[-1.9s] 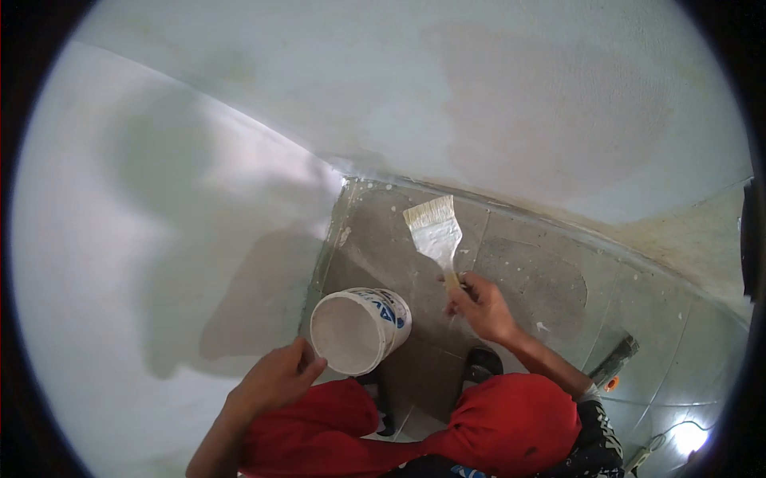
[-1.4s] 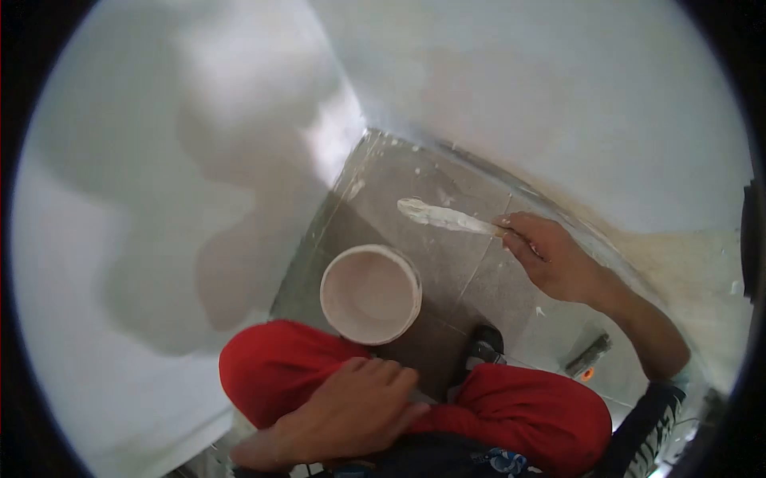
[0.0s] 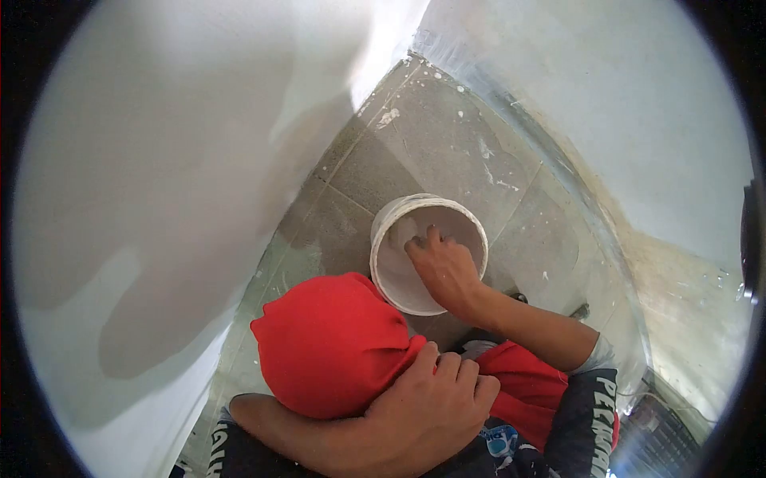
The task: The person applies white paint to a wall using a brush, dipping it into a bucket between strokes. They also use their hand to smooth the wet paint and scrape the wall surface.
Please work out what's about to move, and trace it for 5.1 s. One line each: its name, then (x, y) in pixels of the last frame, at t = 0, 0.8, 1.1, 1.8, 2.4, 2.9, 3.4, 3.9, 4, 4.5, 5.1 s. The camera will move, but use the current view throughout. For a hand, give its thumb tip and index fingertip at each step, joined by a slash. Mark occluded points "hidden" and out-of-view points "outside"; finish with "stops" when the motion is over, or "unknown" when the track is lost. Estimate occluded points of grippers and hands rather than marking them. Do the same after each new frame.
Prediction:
wide white paintbrush: (407, 237) (490, 248) (550, 184) (491, 132) (478, 132) (501, 117) (484, 122) (479, 122) (481, 119) (475, 110) (478, 121)
left hand: (470, 401)/(465, 389) (489, 417)/(487, 393) (491, 420)/(494, 391) (479, 422)/(474, 396) (476, 423)/(475, 390) (470, 425)/(471, 392) stops
right hand: (428, 260)/(418, 244) (539, 250)/(523, 249) (588, 211)/(562, 204) (482, 144)/(479, 145) (468, 139)/(467, 142) (489, 130)/(490, 132) (476, 127)/(473, 132) (469, 130)/(469, 134) (473, 124)/(471, 129) (465, 113)/(465, 119) (467, 128)/(466, 132)

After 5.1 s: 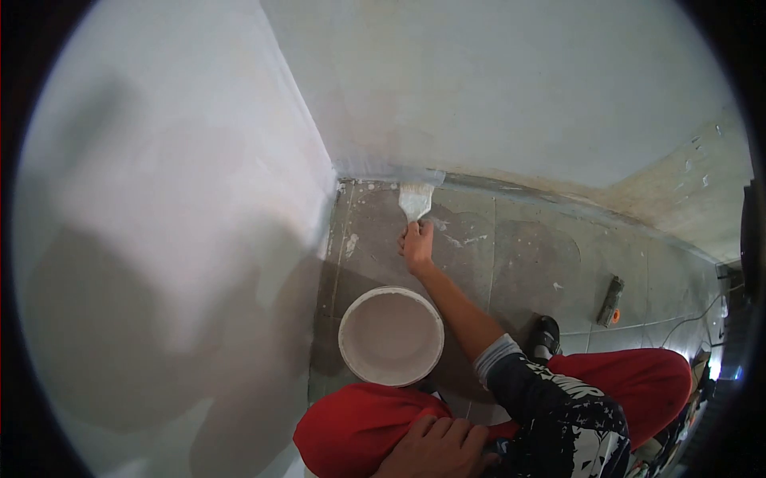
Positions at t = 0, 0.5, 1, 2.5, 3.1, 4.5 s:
wide white paintbrush: (415, 207) (439, 165) (433, 196) (388, 193) (359, 198) (340, 156)
left hand: (487, 456)/(480, 431) (493, 455)/(483, 428) (497, 458)/(484, 432) (483, 458)/(472, 433) (474, 456)/(460, 431) (464, 454)/(450, 429)
right hand: (409, 219)/(412, 221) (435, 188)/(437, 187) (430, 206)/(430, 210) (381, 201)/(383, 205) (358, 208)/(360, 211) (328, 166)/(328, 172)

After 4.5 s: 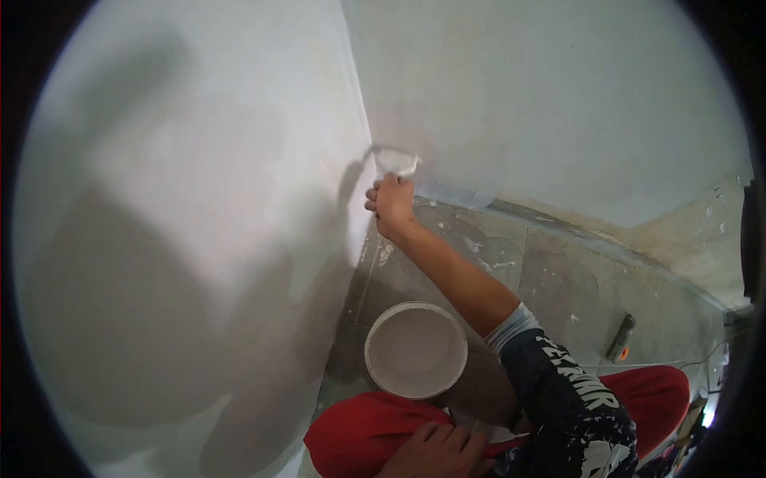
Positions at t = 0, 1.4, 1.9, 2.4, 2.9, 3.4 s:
wide white paintbrush: (396, 166) (509, 240) (498, 235) (498, 218) (503, 232) (492, 226)
left hand: (487, 462)/(474, 439) (517, 457)/(505, 433) unknown
right hand: (383, 173)/(384, 179) (516, 260)/(517, 260) (495, 246)/(495, 251) (493, 221)/(496, 226) (504, 245)/(502, 252) (489, 230)/(492, 236)

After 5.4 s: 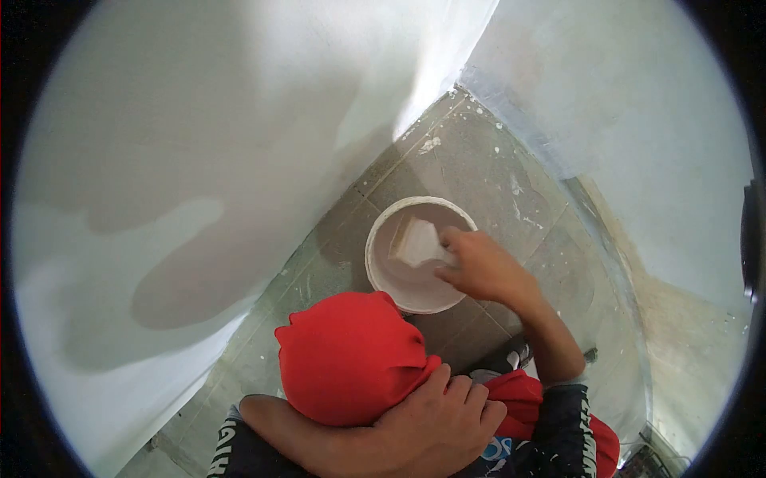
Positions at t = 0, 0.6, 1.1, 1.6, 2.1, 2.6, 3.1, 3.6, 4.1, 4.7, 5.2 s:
wide white paintbrush: (423, 244) (458, 257) (485, 231) (545, 197) (538, 184) (539, 182) (539, 182) (530, 176) (556, 185) (540, 188) (583, 175)
right hand: (441, 263)/(451, 251) (495, 263)/(495, 280) (521, 242)/(510, 249) (540, 212)/(535, 215) (536, 191)/(527, 194) (531, 189)/(524, 193) (532, 188)/(525, 192) (523, 183)/(518, 187) (547, 194)/(542, 198) (535, 197)/(529, 199) (570, 188)/(564, 193)

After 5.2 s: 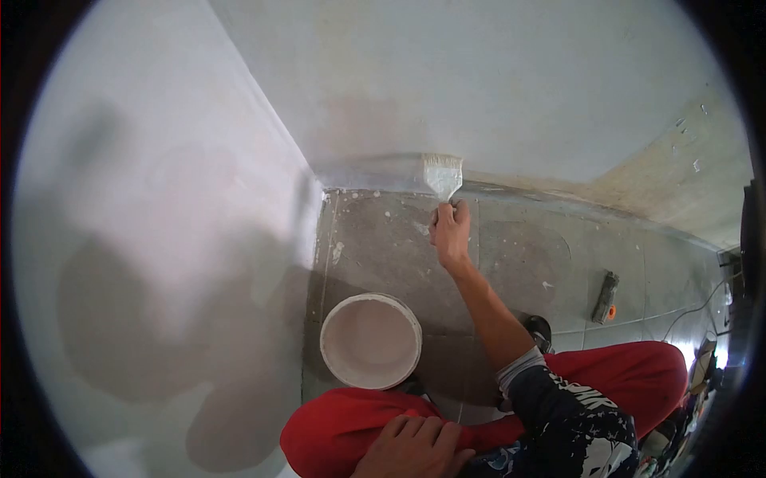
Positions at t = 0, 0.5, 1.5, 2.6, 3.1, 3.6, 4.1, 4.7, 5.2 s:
wide white paintbrush: (444, 182) (424, 205) (458, 218) (460, 218) (459, 212) (459, 213) (465, 205) (464, 202) (494, 164)
right hand: (442, 202)/(441, 210) (422, 213)/(422, 219) (459, 229)/(458, 235) (460, 229)/(462, 238) (454, 220)/(457, 227) (453, 223)/(456, 231) (458, 215)/(460, 222) (462, 212)/(463, 218) (494, 187)/(492, 196)

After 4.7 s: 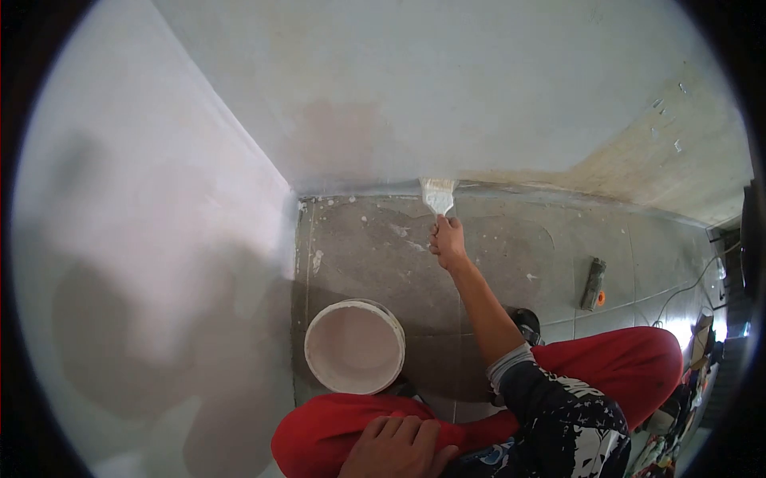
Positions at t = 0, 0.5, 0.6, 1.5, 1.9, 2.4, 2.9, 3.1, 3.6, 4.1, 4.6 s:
wide white paintbrush: (439, 201) (464, 161) (462, 170) (449, 196) (470, 167) (433, 207) (446, 125) (445, 104) (423, 135) (413, 196) outside
right hand: (438, 211)/(439, 217) (465, 185)/(464, 194) (464, 187)/(463, 195) (451, 208)/(452, 217) (471, 185)/(472, 197) (433, 219)/(430, 226) (444, 157)/(444, 168) (449, 140)/(445, 151) (421, 153)/(422, 164) (410, 206)/(409, 214) (505, 42)/(501, 69)

